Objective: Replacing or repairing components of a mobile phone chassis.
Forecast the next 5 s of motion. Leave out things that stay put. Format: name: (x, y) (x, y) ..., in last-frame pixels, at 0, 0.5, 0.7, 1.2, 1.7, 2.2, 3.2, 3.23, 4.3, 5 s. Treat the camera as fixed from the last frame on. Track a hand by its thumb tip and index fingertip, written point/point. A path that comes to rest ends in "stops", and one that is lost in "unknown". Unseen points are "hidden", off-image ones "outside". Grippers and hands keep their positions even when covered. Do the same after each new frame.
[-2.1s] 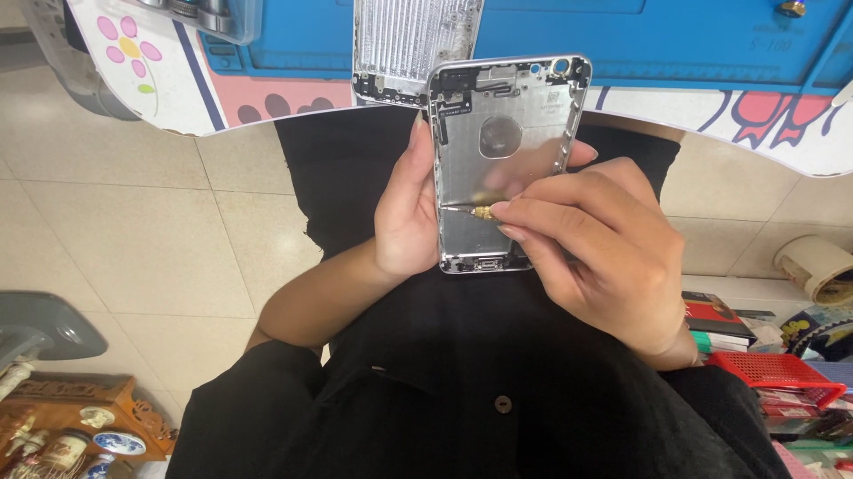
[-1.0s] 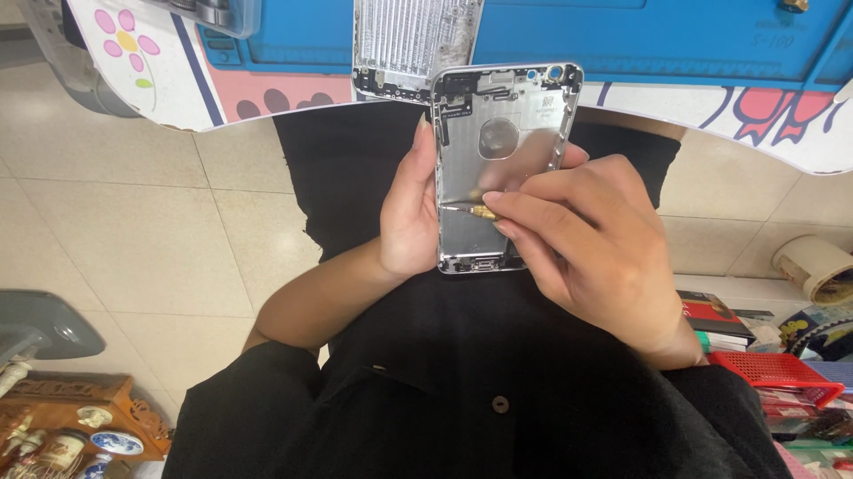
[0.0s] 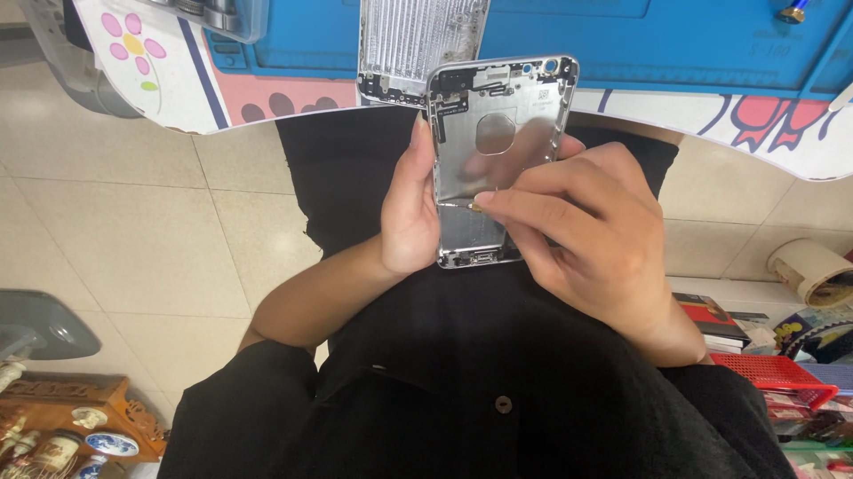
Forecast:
silver phone housing with black components: (497, 164) (499, 162) (492, 161) (494, 163) (491, 160) (494, 159) (505, 176) (507, 175) stops
brass precision screwdriver: (477, 206) (489, 206) (492, 205) (491, 206) (488, 200) (530, 193) (740, 2) outside outside outside
left hand: (413, 119)/(533, 139) (418, 125)/(508, 134) (409, 126)/(492, 127) (412, 126)/(498, 137) (409, 122)/(475, 133) (419, 109)/(535, 115) (438, 112)/(550, 115) (439, 111)/(551, 115) (448, 109)/(563, 116) (448, 108)/(561, 115)
right hand: (496, 215)/(486, 193) (497, 222)/(491, 186) (494, 215)/(484, 175) (488, 216)/(484, 176) (495, 214)/(490, 181) (531, 202)/(552, 167) (735, 29)/outside (739, 25)/outside (737, 40)/outside (748, 16)/outside

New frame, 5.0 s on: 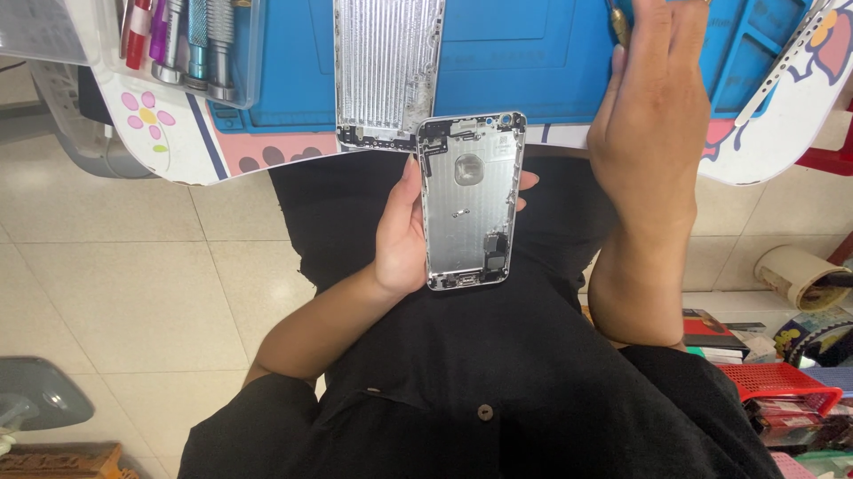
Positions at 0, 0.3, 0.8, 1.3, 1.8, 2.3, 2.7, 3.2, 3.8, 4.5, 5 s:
silver phone housing with black components: (471, 202) (473, 202) (474, 202) (461, 191) (463, 190) (462, 190) (470, 191) (471, 199) (472, 201) (472, 201) (458, 185)
brass precision screwdriver: (618, 24) (629, 23) (648, 22) (548, 191) (481, 227) (473, 208) (607, 142) (676, 10) outside (691, 15) (463, 239)
tiny metal bracket: (461, 213) (461, 213) (461, 213) (461, 213) (451, 204) hidden hidden hidden hidden outside hidden
left hand: (408, 152)/(505, 149) (410, 151)/(505, 149) (412, 152)/(506, 147) (395, 145)/(490, 143) (396, 152)/(471, 160) (398, 160)/(456, 154) (407, 148)/(494, 143) (411, 151)/(505, 145) (411, 151)/(506, 146) (412, 151)/(505, 145) (387, 141)/(488, 141)
right hand: (633, 64)/outside (622, 56)/outside (664, 52)/(682, 3) (554, 191)/(558, 168) (464, 214)/(465, 195) (466, 212)/(471, 192) (562, 145)/(572, 139) (654, 27)/(665, 15) (657, 10)/outside (654, 29)/outside (467, 248)/(474, 220)

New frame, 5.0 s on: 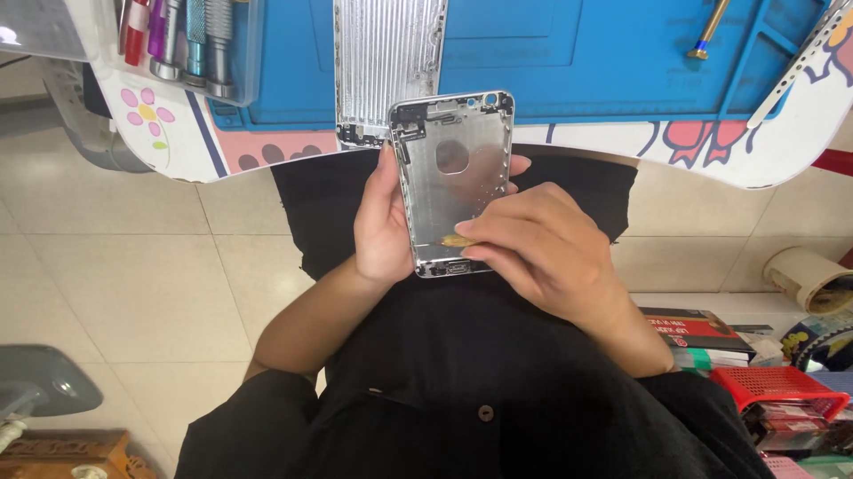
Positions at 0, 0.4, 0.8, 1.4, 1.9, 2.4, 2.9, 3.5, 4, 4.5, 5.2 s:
silver phone housing with black components: (453, 185) (435, 178) (431, 175) (433, 172) (435, 174) (438, 175) (426, 174) (428, 174) (422, 169) stops
brass precision screwdriver: (457, 241) (428, 247) (421, 237) (423, 233) (423, 232) (426, 233) (421, 235) (418, 238) (409, 233) (420, 233) (421, 230)
left hand: (381, 141)/(483, 141) (358, 131)/(463, 127) (355, 132)/(459, 129) (357, 130)/(460, 127) (358, 132)/(460, 129) (364, 133)/(464, 130) (346, 132)/(455, 125) (349, 135)/(455, 126) (343, 132)/(452, 122) stops
right hand: (462, 249)/(468, 221) (447, 256)/(435, 238) (447, 250)/(430, 233) (450, 246)/(430, 228) (450, 244)/(430, 228) (451, 245)/(433, 231) (445, 250)/(426, 228) (447, 251)/(418, 232) (439, 242)/(414, 228) (437, 246)/(419, 219) (439, 244)/(421, 217)

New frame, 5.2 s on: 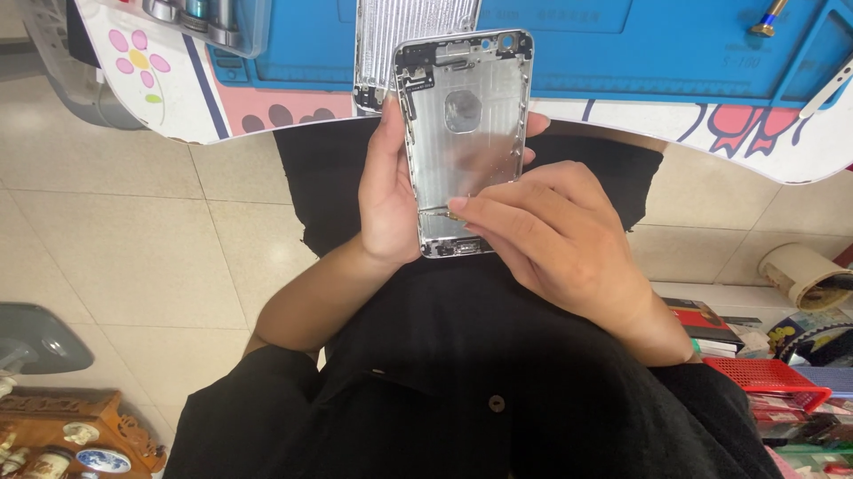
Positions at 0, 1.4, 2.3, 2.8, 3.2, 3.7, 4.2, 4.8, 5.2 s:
silver phone housing with black components: (464, 145) (485, 166) (488, 163) (489, 160) (484, 155) (490, 157) (488, 156) (490, 161) (490, 170)
brass precision screwdriver: (453, 214) (715, 36) (720, 101) (480, 257) (471, 256) (472, 252) (465, 250) (513, 262) (768, 33)
left hand: (378, 94)/(501, 97) (413, 111)/(524, 105) (417, 108)/(525, 109) (413, 107)/(528, 115) (408, 102)/(525, 106) (415, 105)/(527, 111) (415, 107)/(524, 112) (421, 108)/(527, 113) (423, 117)/(527, 111)
right hand: (470, 230)/(457, 201) (732, 57)/(745, 13) (710, 95)/(758, 20) (459, 254)/(456, 216) (455, 246)/(451, 219) (459, 252)/(455, 228) (457, 256)/(452, 226) (496, 261)/(498, 240) (704, 28)/(730, 29)

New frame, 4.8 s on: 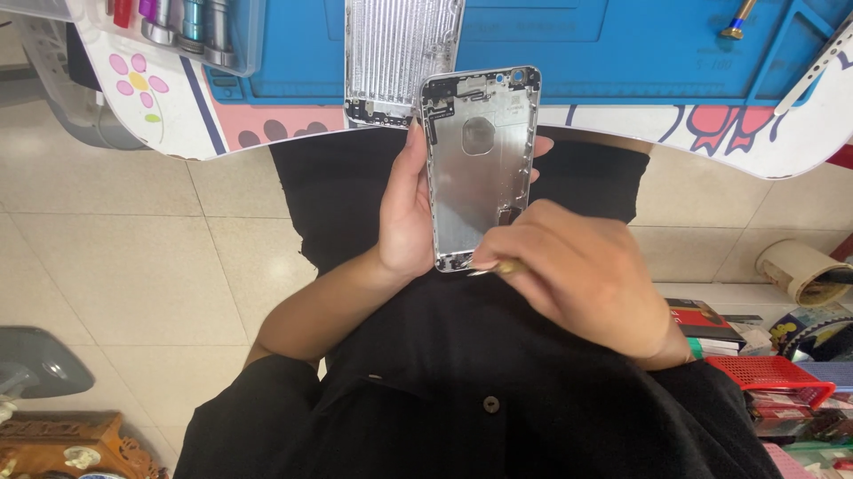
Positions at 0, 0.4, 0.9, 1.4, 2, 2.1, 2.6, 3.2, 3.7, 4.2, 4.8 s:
silver phone housing with black components: (478, 170) (479, 179) (480, 178) (481, 177) (488, 176) (485, 178) (475, 171) outside outside outside outside
brass precision screwdriver: (504, 267) (735, 42) outside outside (735, 3) (746, 7) (581, 206) (814, 70) outside outside hidden
left hand: (410, 123)/(512, 124) (412, 131)/(512, 121) (413, 130)/(512, 117) (417, 127)/(516, 116) (422, 127)/(523, 120) (419, 127)/(523, 117) (399, 119)/(513, 112) (479, 148)/(552, 110) (533, 190)/(592, 147) (530, 182)/(584, 161) (527, 183)/(572, 174)
right hand: (487, 267)/(488, 246) (675, 38)/(698, 39) outside (712, 1)/(716, 4) (702, 26)/(707, 22) (704, 29)/(711, 21) (535, 221)/(555, 216) (722, 88)/(765, 94) outside outside outside

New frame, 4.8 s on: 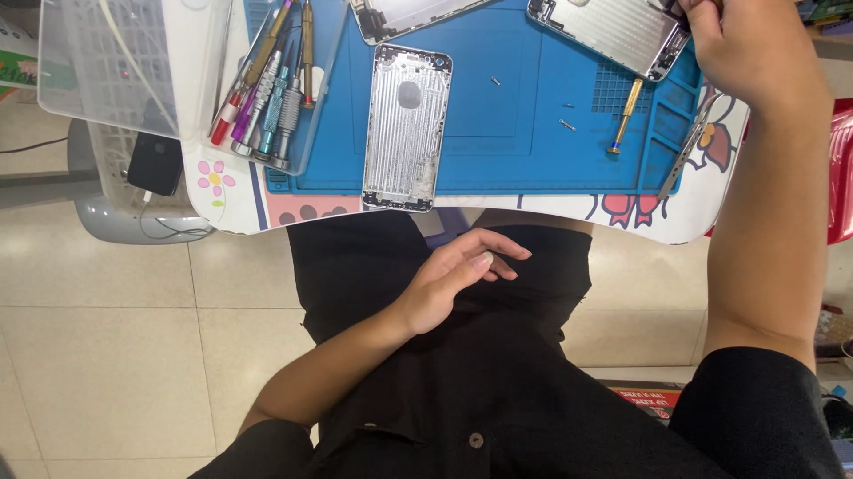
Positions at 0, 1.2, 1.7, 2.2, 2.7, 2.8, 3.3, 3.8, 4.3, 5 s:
silver phone housing with black components: (613, 23) (632, 48) stops
bare ribbed silver phone housing: (405, 128) (410, 129) (411, 183) (435, 186) (429, 162) (432, 161) (446, 166) (441, 170) (442, 166) (451, 168)
brass precision screwdriver: hidden (522, 190) (536, 190) (545, 171) (564, 173) (568, 165) (559, 161) (537, 172) (539, 172) (494, 209)
left hand: (485, 258)/(517, 252) (422, 184)/(373, 98) (436, 246)/(366, 129) (404, 191)/(431, 132) (362, 127)/(441, 121) (362, 127)/(440, 116) (380, 133)/(448, 119) (372, 131)/(455, 122) (369, 132)/(450, 125) (389, 138)/(468, 128)
right hand: (698, 0)/(693, 16) (506, 195)/(506, 172) (515, 193)/(516, 172) (528, 178)/(531, 152) (572, 176)/(564, 163) (578, 171)/(570, 157) (545, 169)/(555, 151) (529, 177)/(539, 163) (534, 175)/(542, 163) (496, 204)/(512, 187)

